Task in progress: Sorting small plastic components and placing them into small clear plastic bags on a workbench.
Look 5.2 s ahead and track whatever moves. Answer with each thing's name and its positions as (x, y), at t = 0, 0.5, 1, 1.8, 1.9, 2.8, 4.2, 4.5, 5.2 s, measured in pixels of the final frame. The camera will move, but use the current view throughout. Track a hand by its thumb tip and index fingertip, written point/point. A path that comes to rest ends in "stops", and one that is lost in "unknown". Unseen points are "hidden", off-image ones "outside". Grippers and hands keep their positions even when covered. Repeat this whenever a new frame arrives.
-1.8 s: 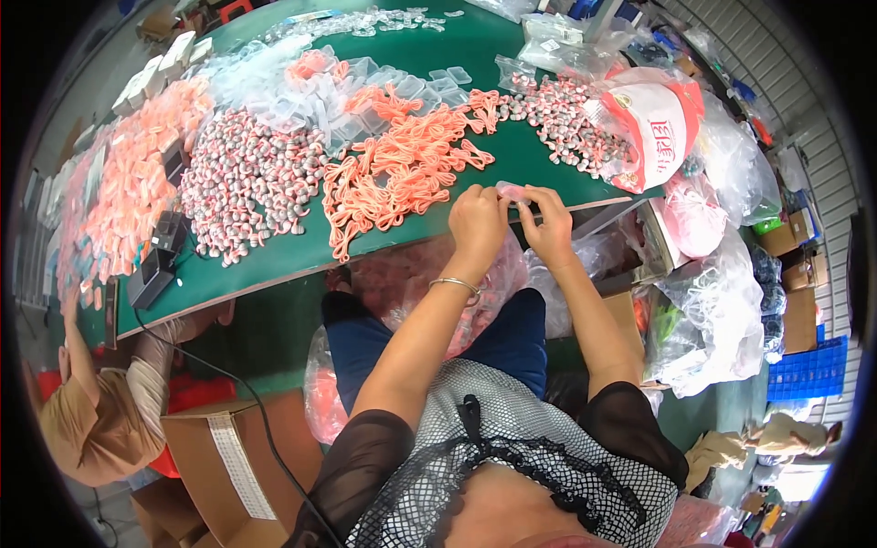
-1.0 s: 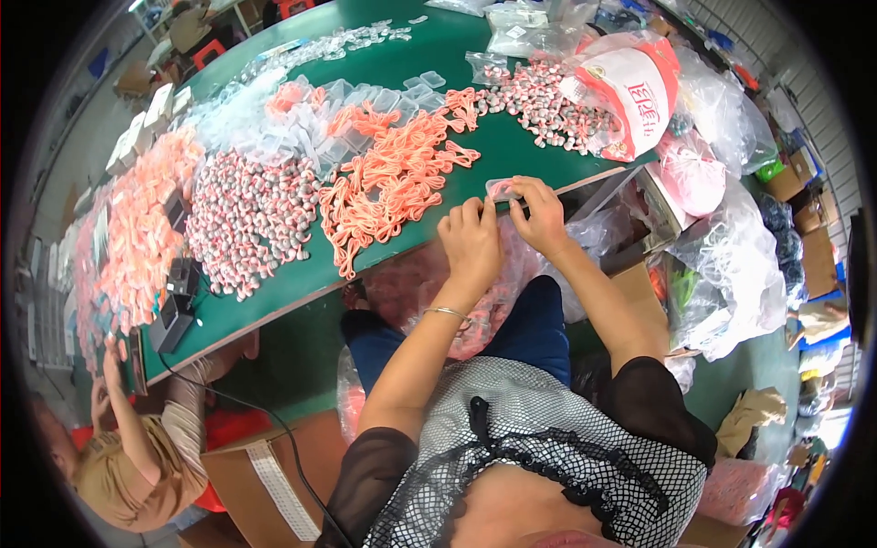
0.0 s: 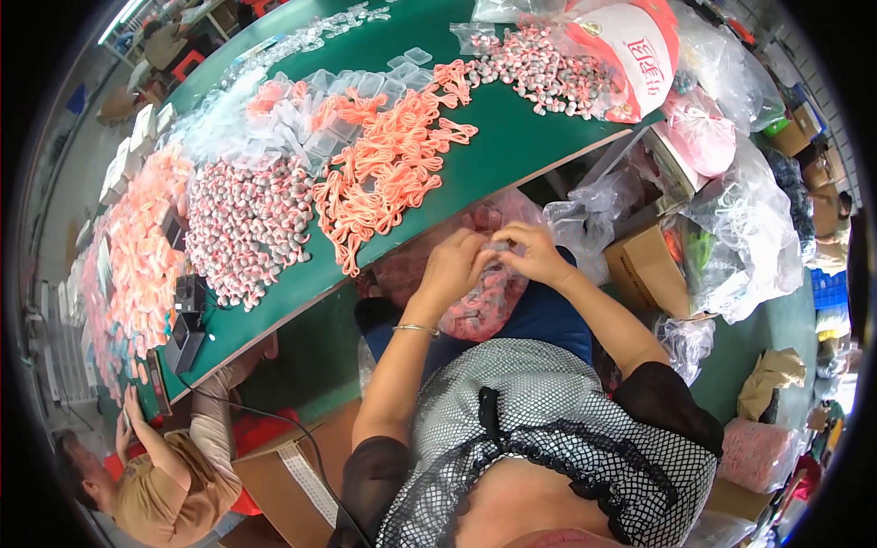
clear hinged plastic case: hidden hidden hidden (511, 121) (517, 126) (492, 153) stops
small grey and pink earplug: hidden hidden hidden hidden hidden (518, 96) (505, 156) stops
left hand: (492, 253)/(487, 243) (464, 253)/(462, 241) (406, 205)/(385, 177) (394, 199)/(376, 178) (389, 196)/(373, 178) (280, 189)/(279, 186) (494, 166)/(497, 152) (502, 174)/(494, 148) (502, 176)/(494, 157)
right hand: (497, 259)/(494, 243) (486, 245)/(489, 238) (436, 160)/(437, 160) (509, 121)/(506, 95) (520, 129)/(518, 99) (516, 111)/(517, 104) (507, 160)/(509, 153) (508, 156)/(507, 146) (475, 115)/(469, 109)

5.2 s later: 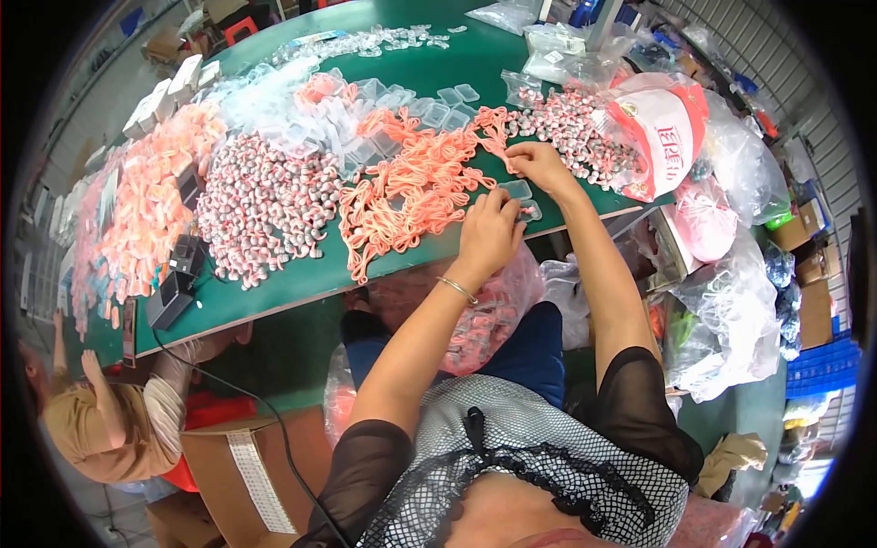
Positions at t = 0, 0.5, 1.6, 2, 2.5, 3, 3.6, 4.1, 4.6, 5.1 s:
clear hinged plastic case: (521, 200) (522, 201) (519, 203) (522, 206) (524, 212) (521, 211) (520, 213) (524, 221) (516, 252) hidden
coiled orange cord: (504, 155) (537, 180) (525, 208) (527, 210) (523, 216) hidden hidden hidden hidden hidden
left hand: (520, 225)/(517, 206) (521, 226)/(518, 204) (519, 230)/(515, 203) (520, 230)/(514, 209) (519, 229)/(512, 190) (510, 221)/(504, 211) (510, 218)/(500, 212) (512, 226)/(514, 207) (513, 252)/(508, 238) (501, 237)/(500, 232)
right hand: (508, 162)/(503, 156) (542, 174)/(533, 165) (531, 204)/(528, 201) (525, 187)/(520, 178) (532, 214)/(534, 201) (531, 218)/(535, 203) (530, 222)/(532, 208) (525, 232)/(527, 213) (509, 268)/(512, 251) (493, 301)/(488, 289)

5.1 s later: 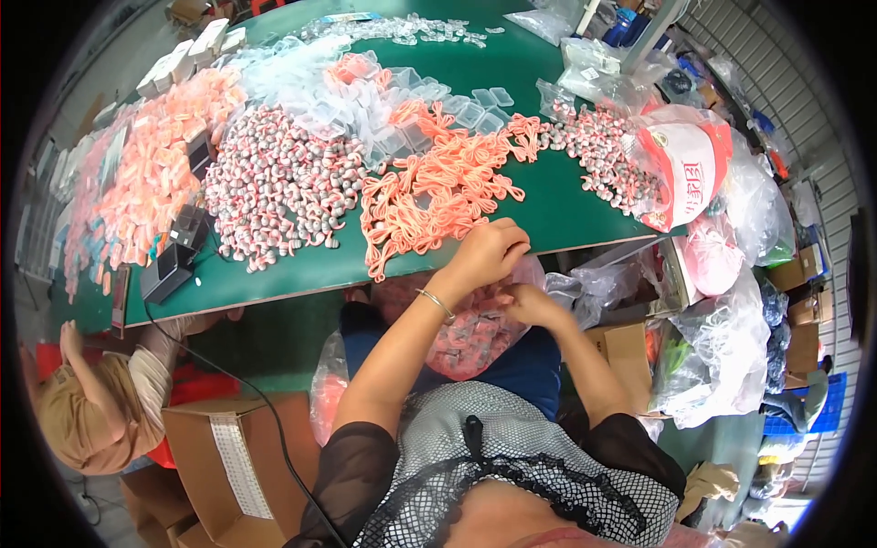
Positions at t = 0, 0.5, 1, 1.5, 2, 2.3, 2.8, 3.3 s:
clear hinged plastic case: hidden (494, 98) (492, 97) (559, 200) (548, 214) (546, 211) (540, 211) (537, 226)
small grey and pink earplug: hidden hidden hidden hidden hidden (583, 176) (556, 201) (562, 202)
left hand: (524, 248)/(523, 243) (527, 248)/(527, 243) (530, 248)/(526, 245) (527, 240)/(524, 237) (544, 241)/(544, 216) (550, 239)/(539, 218) (546, 241)/(530, 215) (502, 231)/(506, 215)
right hand: (501, 309)/(497, 296) (484, 112)/(481, 93) (488, 121)/(480, 119) (561, 190)/(575, 193) (580, 188)/(583, 191) (579, 185)/(586, 180) (559, 201)/(558, 195) (561, 204)/(560, 197)

